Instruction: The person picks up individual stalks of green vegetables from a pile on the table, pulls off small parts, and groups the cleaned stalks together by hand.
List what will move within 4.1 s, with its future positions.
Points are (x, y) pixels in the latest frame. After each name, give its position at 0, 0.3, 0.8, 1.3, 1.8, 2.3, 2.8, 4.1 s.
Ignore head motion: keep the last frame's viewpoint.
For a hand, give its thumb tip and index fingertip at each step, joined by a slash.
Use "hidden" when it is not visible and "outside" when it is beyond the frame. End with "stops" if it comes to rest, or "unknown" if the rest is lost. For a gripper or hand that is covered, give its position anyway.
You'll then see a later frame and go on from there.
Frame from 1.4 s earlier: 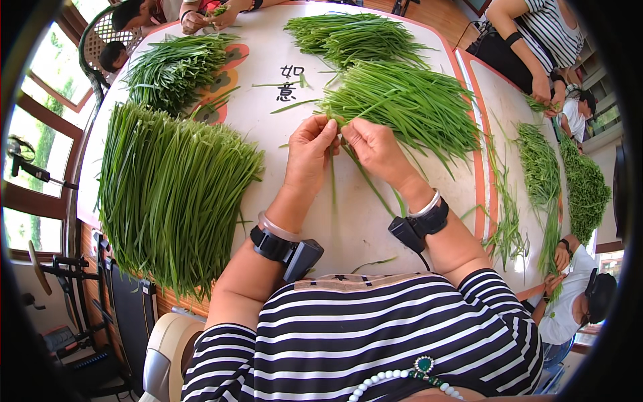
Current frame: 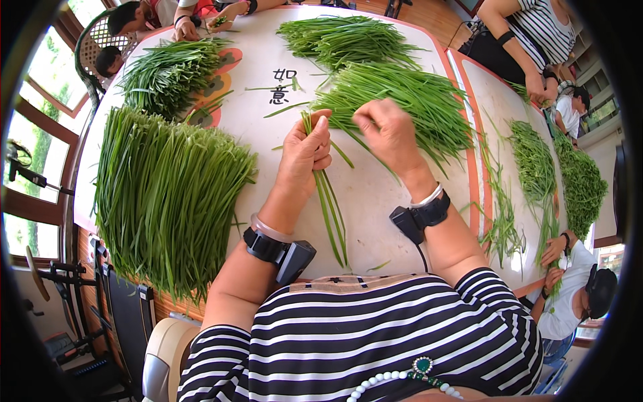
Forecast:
left hand: (320, 116)/(328, 125) (296, 109)/(307, 126) (298, 111)/(308, 124) (295, 114)/(305, 126) (313, 120)/(313, 121) (320, 120)/(321, 117) (325, 121)/(320, 122) (324, 126)/(330, 125)
right hand: (359, 115)/(362, 114) (348, 130)/(355, 129) (344, 130)/(351, 130) (353, 128)/(354, 120) (354, 119)/(354, 116) (346, 136)/(345, 131) (347, 143)/(346, 135) (336, 139)/(338, 134)

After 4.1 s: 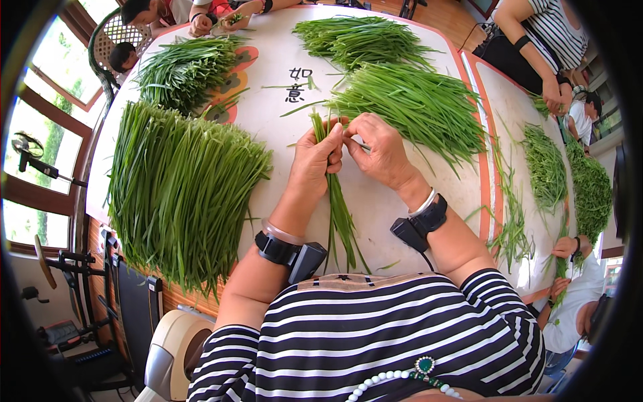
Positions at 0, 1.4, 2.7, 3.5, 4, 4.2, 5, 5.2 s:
left hand: (338, 126)/(343, 125) (328, 125)/(330, 124) (327, 122)/(335, 128) (325, 124)/(329, 119) (317, 117)/(325, 119) (321, 119)/(330, 119) (331, 125)/(339, 125) (336, 128)/(342, 127)
right hand: (349, 139)/(352, 134) (370, 119)/(373, 118) (391, 109)/(395, 104) (360, 128)/(364, 128) (362, 124)/(364, 124) (356, 132)/(358, 132) (372, 119)/(375, 119) (381, 119)/(381, 118)

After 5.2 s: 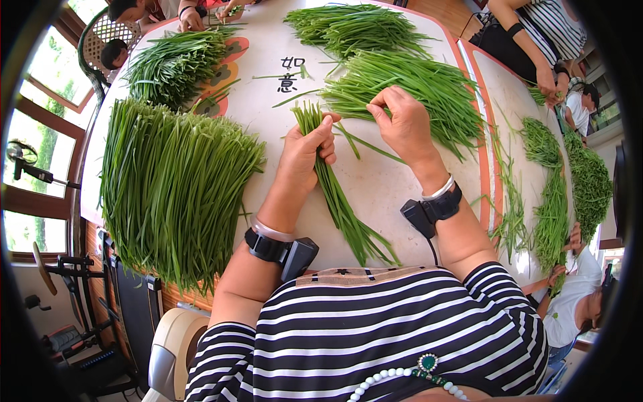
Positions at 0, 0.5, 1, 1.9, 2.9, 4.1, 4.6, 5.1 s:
left hand: (330, 117)/(337, 116) (324, 113)/(329, 113) (335, 118)/(339, 121) (316, 110)/(326, 112) (312, 112)/(320, 118) (325, 114)/(333, 117) (336, 123)/(329, 126) (320, 118)/(314, 104)
right hand: (377, 107)/(377, 106) (354, 124)/(359, 120) (353, 118)/(353, 114) (356, 125)/(361, 128) (361, 113)/(360, 110) (353, 137)/(355, 137) (339, 170)/(339, 164) (348, 130)/(356, 122)

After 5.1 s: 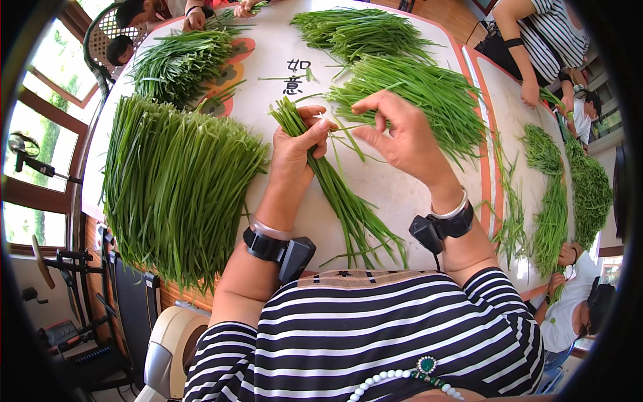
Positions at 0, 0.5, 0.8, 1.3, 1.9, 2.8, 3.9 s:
left hand: (325, 121)/(319, 107) (314, 112)/(326, 124) (291, 104)/(306, 117) (323, 113)/(333, 115) (325, 115)/(333, 126) (332, 122)/(336, 125) (320, 113)/(325, 126)
right hand: (353, 133)/(361, 125) (350, 160)/(354, 161) (377, 117)/(374, 112) (363, 122)/(368, 121) (373, 114)/(375, 112) (350, 136)/(354, 134) (375, 121)/(377, 116)

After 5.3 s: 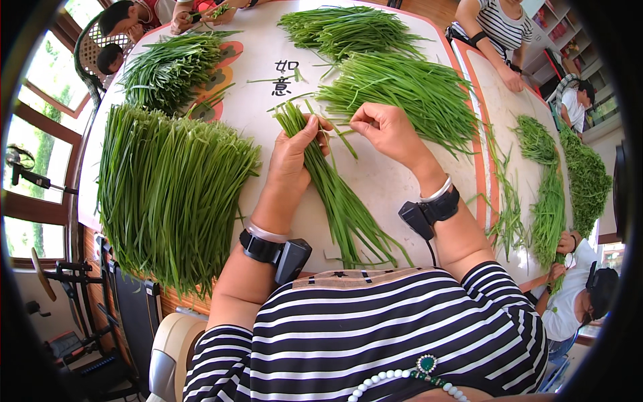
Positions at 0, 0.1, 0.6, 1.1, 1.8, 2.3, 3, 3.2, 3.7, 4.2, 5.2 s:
left hand: (317, 118)/(321, 121) (320, 117)/(325, 119) (329, 131)/(329, 128) (316, 116)/(319, 120) (313, 116)/(318, 125) (319, 118)/(324, 126) (291, 108)/(307, 120) (300, 109)/(313, 122) (327, 120)/(332, 121) (330, 124)/(337, 124) (312, 115)/(325, 115)
right hand: (354, 126)/(355, 126) (362, 125)/(362, 121) (341, 127)/(344, 124) (340, 142)/(344, 146) (365, 125)/(369, 121) (364, 118)/(367, 116) (366, 129)/(369, 126) (362, 126)/(367, 123) (346, 125)/(349, 123) (343, 127)/(345, 121) (361, 116)/(363, 113)

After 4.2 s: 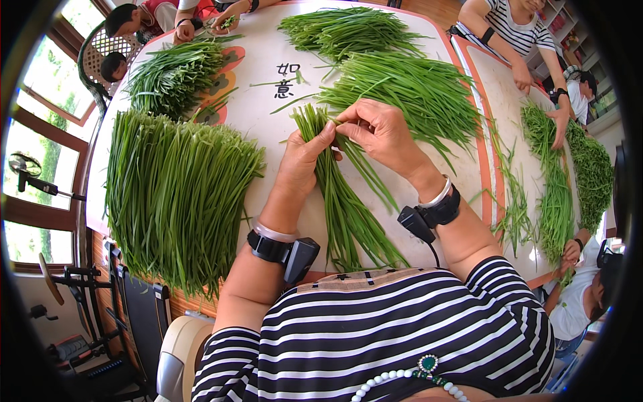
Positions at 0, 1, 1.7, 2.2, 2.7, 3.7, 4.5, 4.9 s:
bunch of green chive stalks: (330, 178) (327, 177) (314, 180) (323, 175) (323, 175) (323, 177) (322, 170) (321, 171)
left hand: (331, 123)/(337, 123) (313, 115)/(325, 115) (292, 113)/(302, 127) (318, 118)/(321, 117) (305, 112)/(307, 110) (322, 118)/(326, 113) (299, 111)/(312, 112) (303, 111)/(314, 116)
right hand: (343, 125)/(345, 119) (361, 115)/(363, 111) (359, 121)/(363, 115) (358, 115)/(363, 115) (365, 106)/(364, 98) (343, 123)/(347, 126) (369, 101)/(374, 103) (349, 118)/(354, 120)

